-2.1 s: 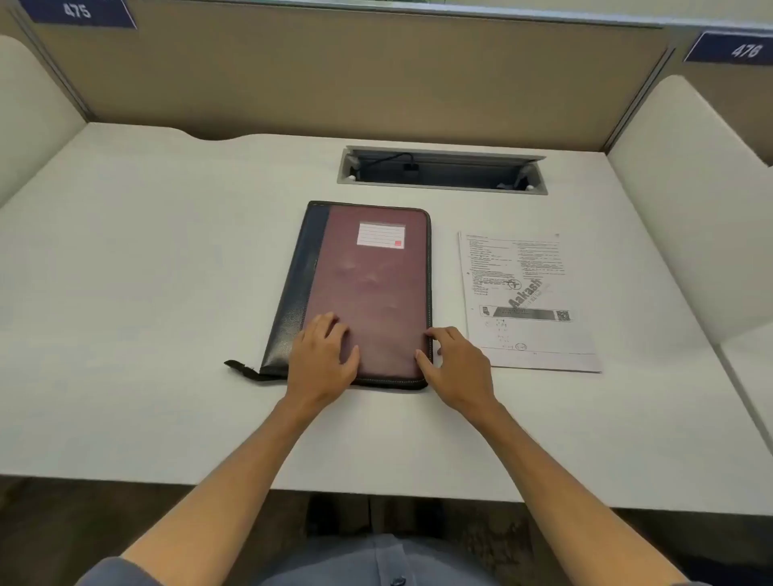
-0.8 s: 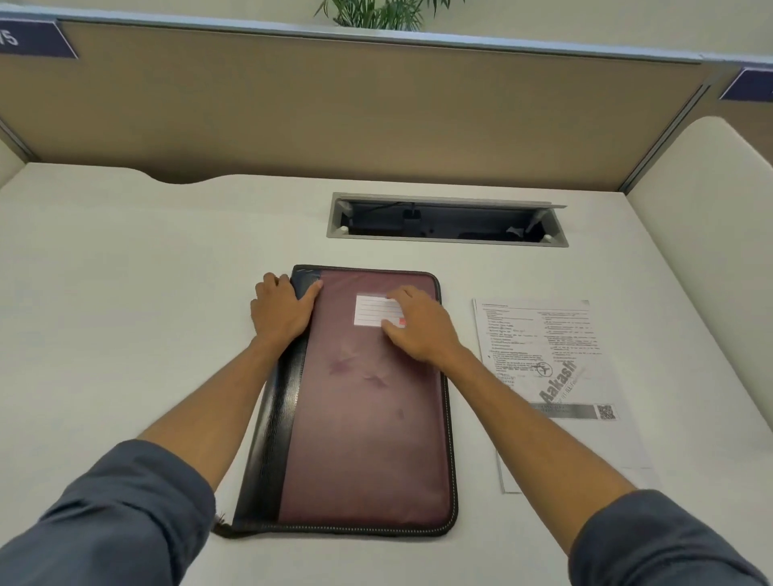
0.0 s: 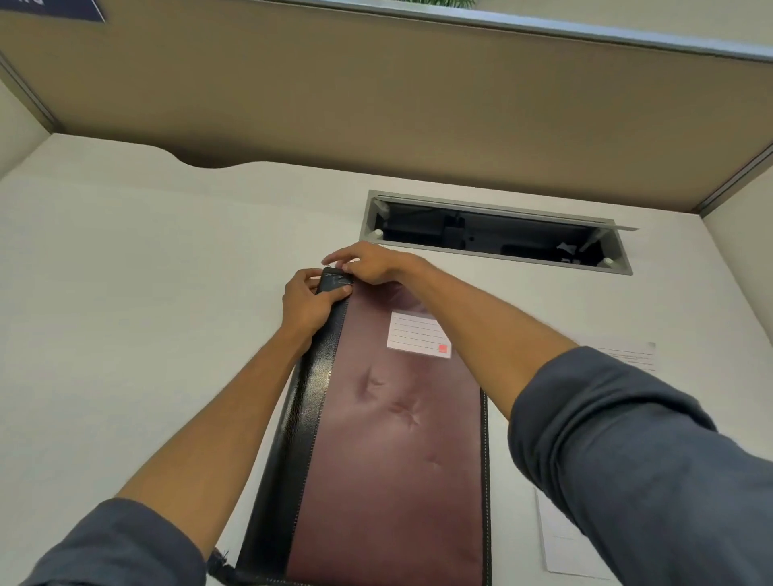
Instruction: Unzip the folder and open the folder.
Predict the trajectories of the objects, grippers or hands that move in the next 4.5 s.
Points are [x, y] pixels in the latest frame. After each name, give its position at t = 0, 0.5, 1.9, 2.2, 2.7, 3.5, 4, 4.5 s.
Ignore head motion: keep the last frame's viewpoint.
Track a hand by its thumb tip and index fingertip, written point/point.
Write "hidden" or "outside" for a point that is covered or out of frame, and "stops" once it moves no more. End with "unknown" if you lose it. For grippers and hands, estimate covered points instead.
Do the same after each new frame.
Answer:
maroon and black zip folder: [380, 423] [380, 421] [385, 434] [388, 432] [392, 429] [394, 445] [399, 458] [400, 453]
left hand: [351, 287]/[324, 274] [349, 289]/[326, 264] [357, 293]/[354, 268] [454, 332]/[470, 309] [457, 329]/[470, 310] [485, 367]/[489, 338] [501, 471]/[500, 423] [497, 452]/[491, 406]
right hand: [349, 266]/[328, 267] [351, 266]/[339, 270] [491, 308]/[486, 309] [491, 307]/[488, 311] [511, 373]/[503, 382] [516, 560]/[510, 565] [523, 562]/[516, 569] outside

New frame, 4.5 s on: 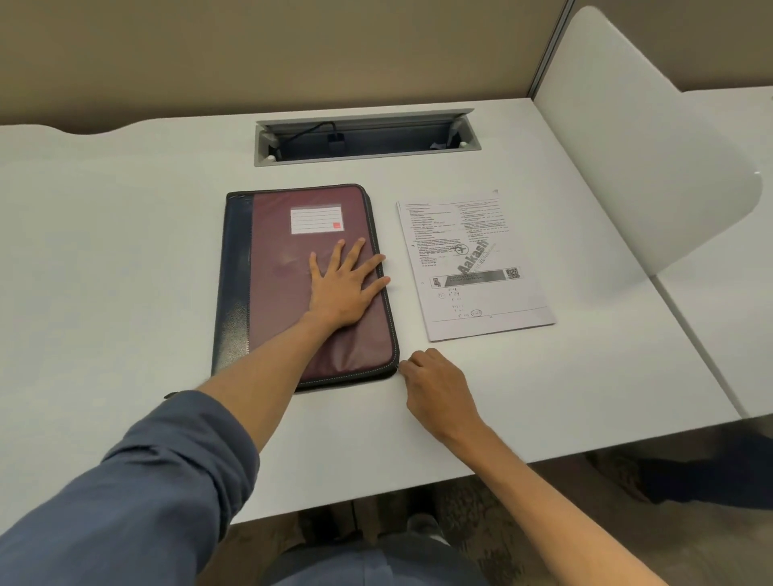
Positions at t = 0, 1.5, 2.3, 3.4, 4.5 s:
left hand: [384, 278]/[379, 255] [391, 335]/[395, 339] [396, 332]/[402, 337] [398, 336]/[403, 343] [387, 294]/[387, 290]
right hand: [420, 384]/[410, 384] [403, 387]/[401, 392] [297, 425]/[291, 424] [251, 432]/[248, 437] [340, 330]/[358, 289]

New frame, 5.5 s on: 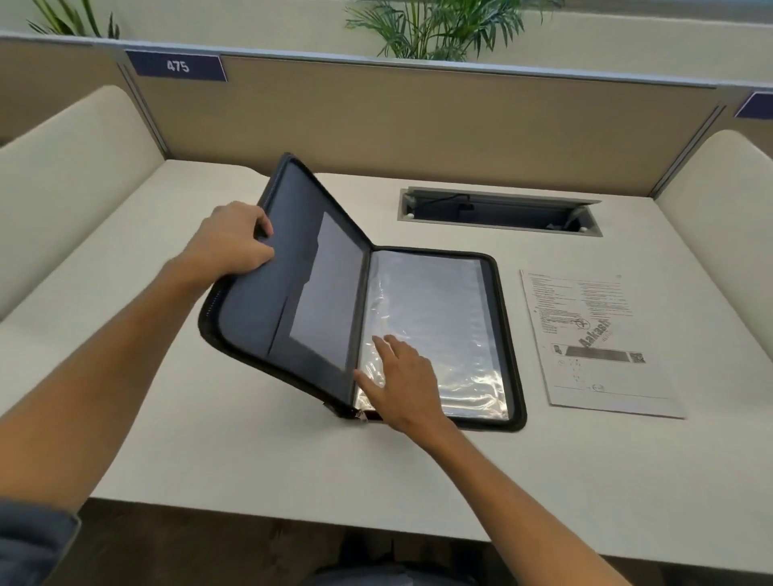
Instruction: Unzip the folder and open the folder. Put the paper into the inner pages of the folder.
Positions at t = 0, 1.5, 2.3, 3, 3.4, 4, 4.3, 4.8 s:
stack of printed papers: [594, 341] [594, 341] [594, 341] [598, 338] [605, 326] [673, 249] [671, 285] [671, 278]
left hand: [266, 251]/[267, 233] [332, 321]/[312, 307] [557, 359]/[530, 325] [563, 374]/[542, 340] [560, 356]/[537, 323] [603, 253]/[611, 245] [603, 283]/[614, 273] [605, 275]/[612, 273]
right hand: [356, 367]/[375, 334] [462, 363]/[469, 340] [637, 358]/[666, 367] [637, 332]/[656, 342] [650, 326]/[640, 329] [719, 289]/[719, 267] [702, 308]/[703, 293] [706, 301]/[698, 293]

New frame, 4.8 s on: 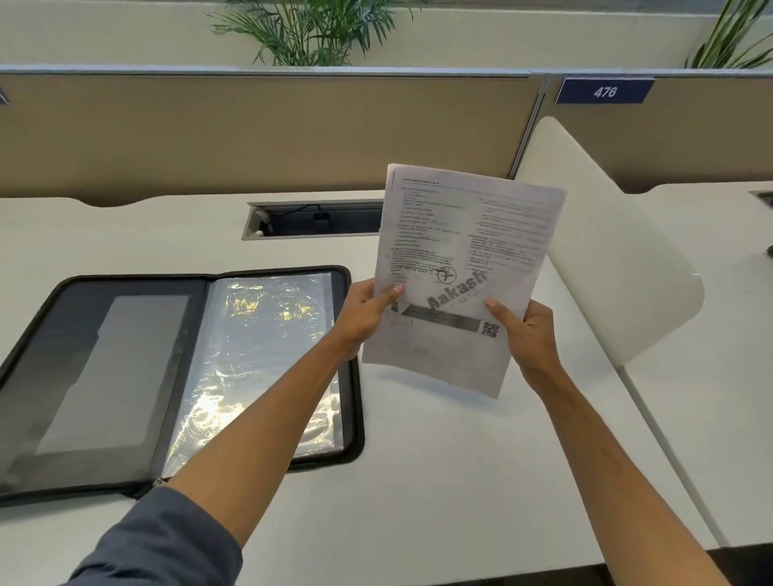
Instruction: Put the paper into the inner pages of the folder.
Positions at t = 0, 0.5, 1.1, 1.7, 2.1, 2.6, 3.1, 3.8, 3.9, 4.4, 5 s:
stack of printed papers: [457, 278] [426, 317] [380, 315] [336, 322] [343, 304] [357, 272] [356, 251] [332, 188] [326, 183] [311, 179] [295, 190]
left hand: [399, 282]/[411, 278] [384, 322]/[386, 319] [336, 318]/[341, 313] [294, 306]/[302, 305] [264, 268]/[262, 272] [255, 276]/[251, 274] [249, 276]/[249, 278] [262, 288]/[262, 285] [272, 284]/[274, 280] [285, 275]/[285, 279] [246, 239]/[222, 228]
right hand: [490, 297]/[485, 290] [464, 322]/[460, 315] [433, 277]/[440, 262] [367, 266]/[366, 269] [370, 251]/[366, 252] [391, 232]/[387, 235] [391, 213]/[386, 212] [374, 163]/[369, 159] [367, 158]/[363, 154] [341, 143]/[336, 141] [313, 150]/[308, 150]

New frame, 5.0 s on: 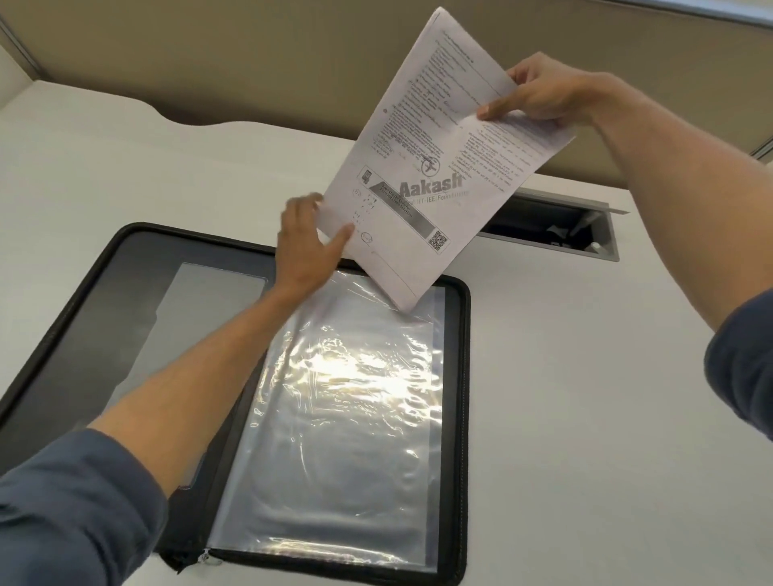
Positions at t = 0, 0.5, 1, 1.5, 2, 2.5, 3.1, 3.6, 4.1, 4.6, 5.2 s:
stack of printed papers: [432, 169] [415, 186] [407, 176] [414, 190] [422, 206] [450, 175] [451, 152] [447, 149] [449, 138] [428, 128] [405, 147]
left hand: [353, 226]/[323, 200] [343, 209]/[352, 204] [335, 211]/[342, 207] [342, 220]/[349, 214] [328, 257]/[332, 239] [356, 312]/[337, 269] [335, 286]/[330, 280] [351, 292]/[342, 277] [363, 281]/[359, 279] [361, 280]/[367, 279] [380, 285]/[377, 285]
right hand: [481, 116]/[473, 113] [452, 129]/[450, 126] [477, 146]/[483, 146] [412, 265]/[416, 250] [426, 268]/[428, 250] [441, 241]/[445, 226] [440, 222]/[445, 206] [436, 219]/[441, 204] [435, 208]/[438, 195] [409, 199]/[414, 189] [391, 214]/[395, 203]

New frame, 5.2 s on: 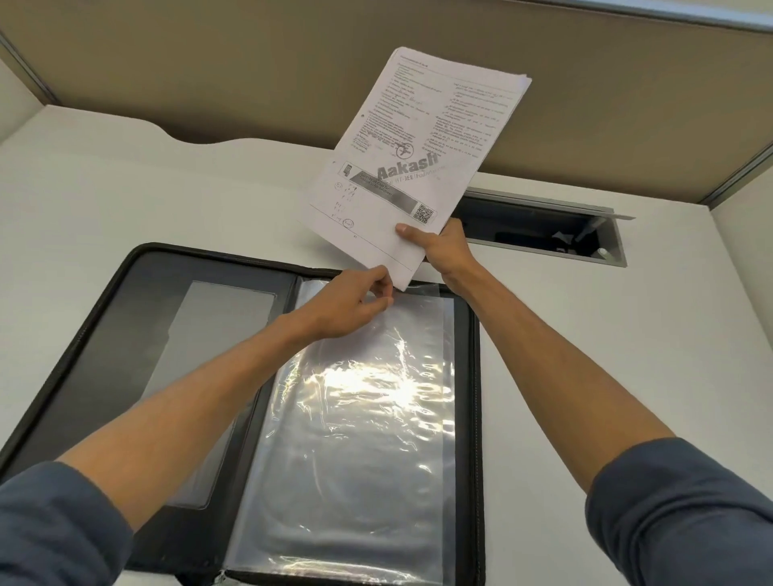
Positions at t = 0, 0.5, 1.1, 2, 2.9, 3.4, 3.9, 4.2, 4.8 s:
stack of printed papers: [411, 161] [407, 174] [414, 192] [419, 194] [403, 204] [397, 213] [387, 222] [374, 238] [372, 238]
left hand: [389, 298]/[386, 298] [387, 296]/[383, 296] [351, 290]/[356, 288] [330, 285]/[331, 285] [320, 259]/[322, 275] [319, 271]/[315, 280] [329, 252]/[327, 239] [321, 270]/[324, 254] [320, 255]/[324, 237]
right hand: [398, 227]/[402, 216] [400, 241]/[403, 228] [409, 256]/[414, 234] [419, 261]/[423, 236] [414, 268]/[412, 247] [417, 274]/[415, 245] [407, 280]/[400, 249] [424, 253]/[419, 245] [423, 298]/[416, 272]

